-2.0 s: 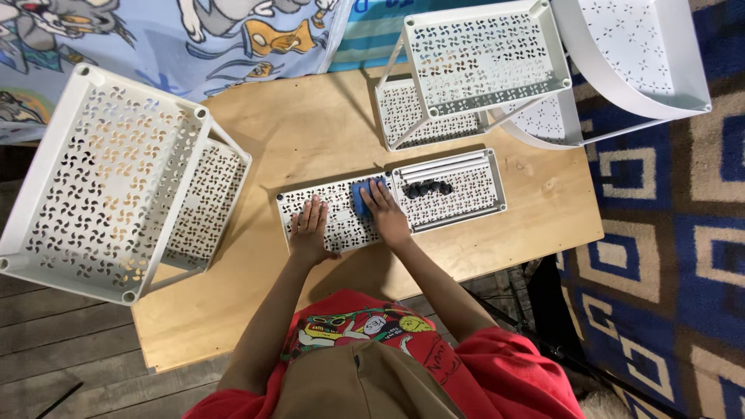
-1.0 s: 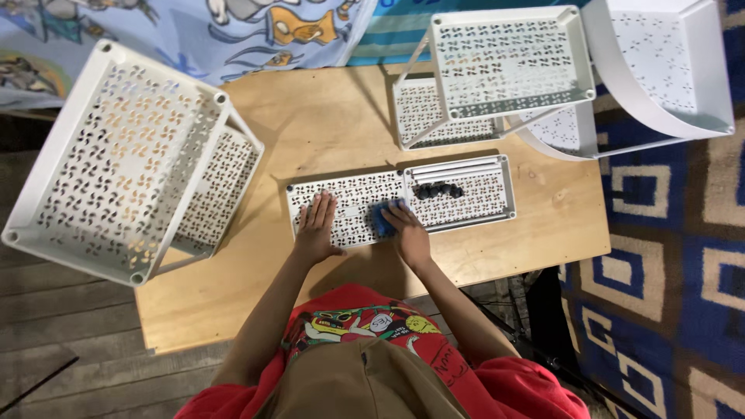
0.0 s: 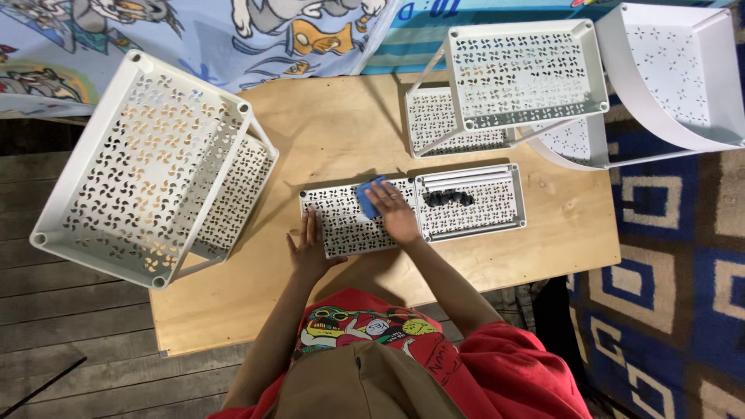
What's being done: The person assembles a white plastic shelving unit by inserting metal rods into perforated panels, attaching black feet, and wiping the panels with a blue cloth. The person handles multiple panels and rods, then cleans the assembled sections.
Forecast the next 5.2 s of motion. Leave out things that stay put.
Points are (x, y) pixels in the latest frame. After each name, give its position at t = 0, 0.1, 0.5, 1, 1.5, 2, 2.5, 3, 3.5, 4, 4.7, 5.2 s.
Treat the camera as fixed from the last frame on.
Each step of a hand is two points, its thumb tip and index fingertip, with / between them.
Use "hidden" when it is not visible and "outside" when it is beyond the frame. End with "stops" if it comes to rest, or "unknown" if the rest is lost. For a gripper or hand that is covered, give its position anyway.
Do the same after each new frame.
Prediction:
white perforated tray with black feet: (360, 216) (358, 216) (358, 218) (357, 219) (360, 220) (359, 221) (363, 222) (362, 220) (362, 215) (364, 219) (367, 218) (380, 228)
blue cloth: (370, 197) (383, 195) (404, 201) (397, 238) (341, 250) (380, 247) (359, 252) (364, 233) (322, 236) (417, 189) (423, 196) (341, 216)
left hand: (347, 262)/(316, 211) (346, 261)/(316, 212) (347, 262)/(317, 213) (344, 259)/(315, 216) (313, 251)/(302, 222) (318, 254)/(299, 225) (323, 265)/(316, 233) (324, 263)/(301, 233) (319, 261)/(300, 236) (322, 217)/(299, 198) (313, 220)/(303, 198) (311, 232)/(309, 208)
right hand: (392, 207)/(367, 190) (401, 206)/(381, 187) (419, 213)/(406, 190) (412, 246)/(394, 231) (350, 267)/(334, 253) (389, 258)/(374, 243) (372, 265)/(353, 254) (385, 246)/(365, 223) (336, 245)/(315, 232) (425, 208)/(421, 182) (430, 221)/(425, 192) (350, 238)/(324, 212)

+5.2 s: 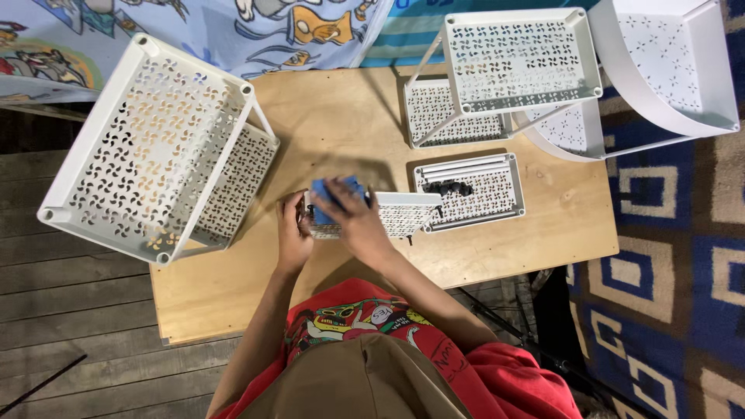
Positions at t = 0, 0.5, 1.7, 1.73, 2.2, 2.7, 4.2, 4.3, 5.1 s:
blue cloth: (333, 198) (363, 216) (429, 193) (421, 193) (348, 211) (361, 207) (337, 220) (329, 221) (372, 209)
left hand: (304, 216)/(302, 192) (304, 235)/(299, 214) (293, 231)/(284, 208) (294, 232)/(285, 206) (323, 218)/(321, 192) (322, 218)/(316, 196) (301, 223)/(299, 205) stops
right hand: (342, 220)/(316, 193) (365, 236)/(343, 214) (422, 206)/(422, 173) (420, 208)/(415, 174) (362, 225)/(335, 186) (375, 224)/(345, 194) (348, 225)/(333, 203) (339, 227)/(325, 204) (378, 224)/(364, 191)

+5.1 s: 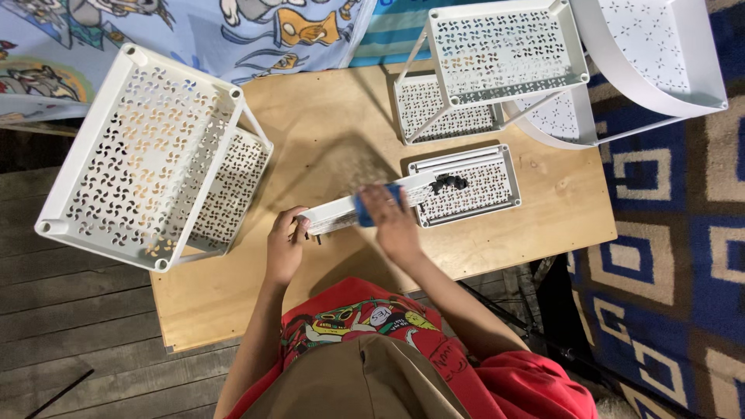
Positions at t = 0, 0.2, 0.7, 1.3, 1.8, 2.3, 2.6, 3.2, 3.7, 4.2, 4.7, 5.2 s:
white perforated tray with black feet: (361, 206) (360, 212) (345, 206) (342, 206) (344, 206) (353, 211) (375, 207) (359, 212) (357, 200) (347, 198) stops
blue cloth: (372, 205) (402, 198) (371, 207) (376, 203) (414, 192) (394, 202) (359, 213) (386, 210) (419, 220) (402, 252) (388, 259) (392, 238)
left hand: (306, 221)/(305, 209) (306, 221)/(304, 210) (284, 224)/(283, 211) (284, 224)/(283, 214) (281, 226)/(278, 215) (310, 231)/(309, 209) (330, 226)/(328, 196) (312, 231)/(305, 210) (316, 233)/(318, 213) (331, 258)/(327, 250) (317, 257)/(322, 253) (312, 237)/(313, 227)
right hand: (379, 219)/(363, 188) (408, 210)/(395, 179) (379, 217)/(367, 188) (386, 217)/(365, 186) (411, 200)/(411, 172) (402, 214)/(385, 184) (362, 227)/(344, 189) (394, 226)/(363, 194) (413, 222)/(407, 198) (410, 255)/(395, 240) (397, 264)/(382, 249) (396, 242)/(389, 223)

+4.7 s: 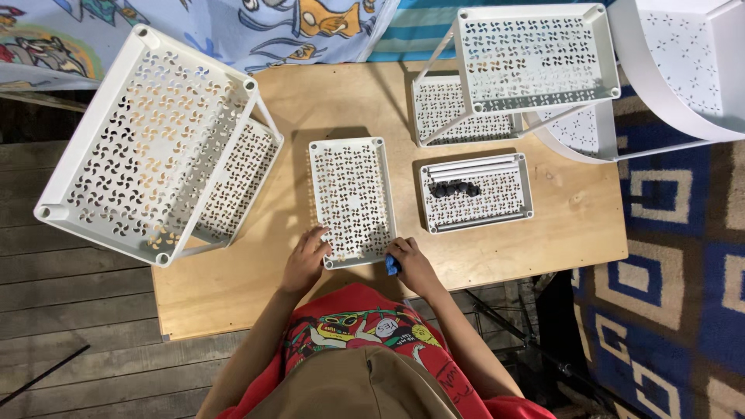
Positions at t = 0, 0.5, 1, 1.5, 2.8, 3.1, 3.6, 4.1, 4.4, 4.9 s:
blue cloth: (392, 264) (399, 243) (328, 159) (332, 177) (350, 197) (355, 223) (363, 162) (375, 234) (355, 210) (332, 177)
left hand: (320, 257)/(325, 253) (316, 237)/(318, 227) (326, 218)/(315, 198) stops
right hand: (401, 270)/(387, 253) (402, 248)/(397, 227) (344, 174)/(327, 152) (338, 195)/(324, 173) (360, 217)/(341, 192) (360, 244)/(349, 221) (368, 173)/(358, 148) (378, 246)/(369, 223) (369, 224)/(354, 199) (339, 193)/(323, 173)

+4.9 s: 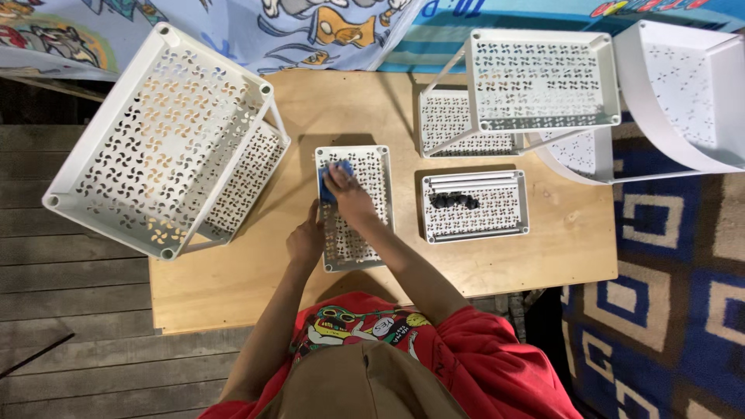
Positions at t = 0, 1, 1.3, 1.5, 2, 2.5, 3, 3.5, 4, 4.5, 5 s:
blue cloth: (334, 180) (379, 251) (357, 202) (352, 193) (353, 257) (370, 213) (363, 213) (322, 174) (328, 224) (337, 260) (362, 266)
left hand: (323, 223)/(315, 198) (319, 222)/(316, 197) (320, 222)/(314, 196) (322, 222)/(314, 195) (321, 221)/(314, 194) (321, 223)/(315, 197) (332, 242)/(309, 213) (330, 269)/(319, 236) (332, 267)/(320, 235) (319, 252)/(302, 230) (319, 240)/(309, 217)
right hand: (341, 196)/(326, 175) (391, 263)/(373, 264) (375, 212)/(356, 193) (364, 207)/(344, 183) (359, 278)/(350, 255) (378, 226)/(370, 206) (376, 223)/(372, 218) (328, 174)/(321, 160) (335, 228)/(335, 227) (354, 260)/(338, 254) (377, 272)/(365, 264)

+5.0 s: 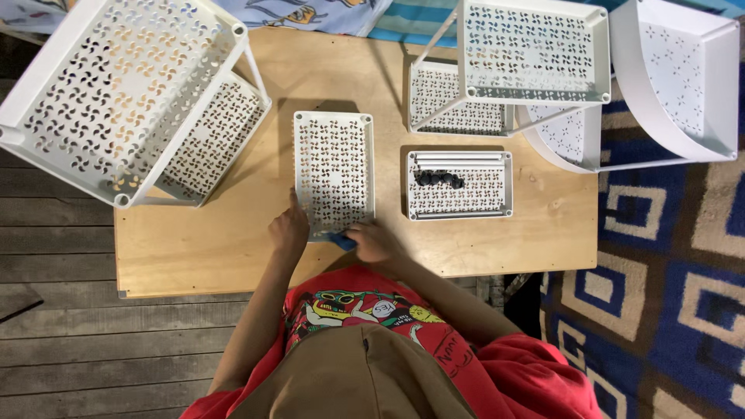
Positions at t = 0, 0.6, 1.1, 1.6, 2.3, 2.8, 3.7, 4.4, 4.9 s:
blue cloth: (342, 240) (359, 141) (368, 162) (369, 223) (317, 126) (338, 126) (381, 214) (375, 213) (376, 241)
left hand: (299, 212)/(290, 188) (307, 192)/(292, 168) (299, 191)/(293, 165) (299, 188)/(293, 163) (299, 191)/(295, 164) (299, 191)/(294, 165) (306, 203)/(294, 184) (303, 213)/(297, 193) (304, 220)/(299, 196)
right hand: (357, 246)/(345, 238) (377, 147)/(360, 134) (376, 168)/(367, 160) (376, 230)/(368, 224) (330, 136)/(310, 119) (352, 138)/(331, 119) (379, 210)/(383, 205) (368, 214)/(376, 209) (374, 236)/(379, 232)

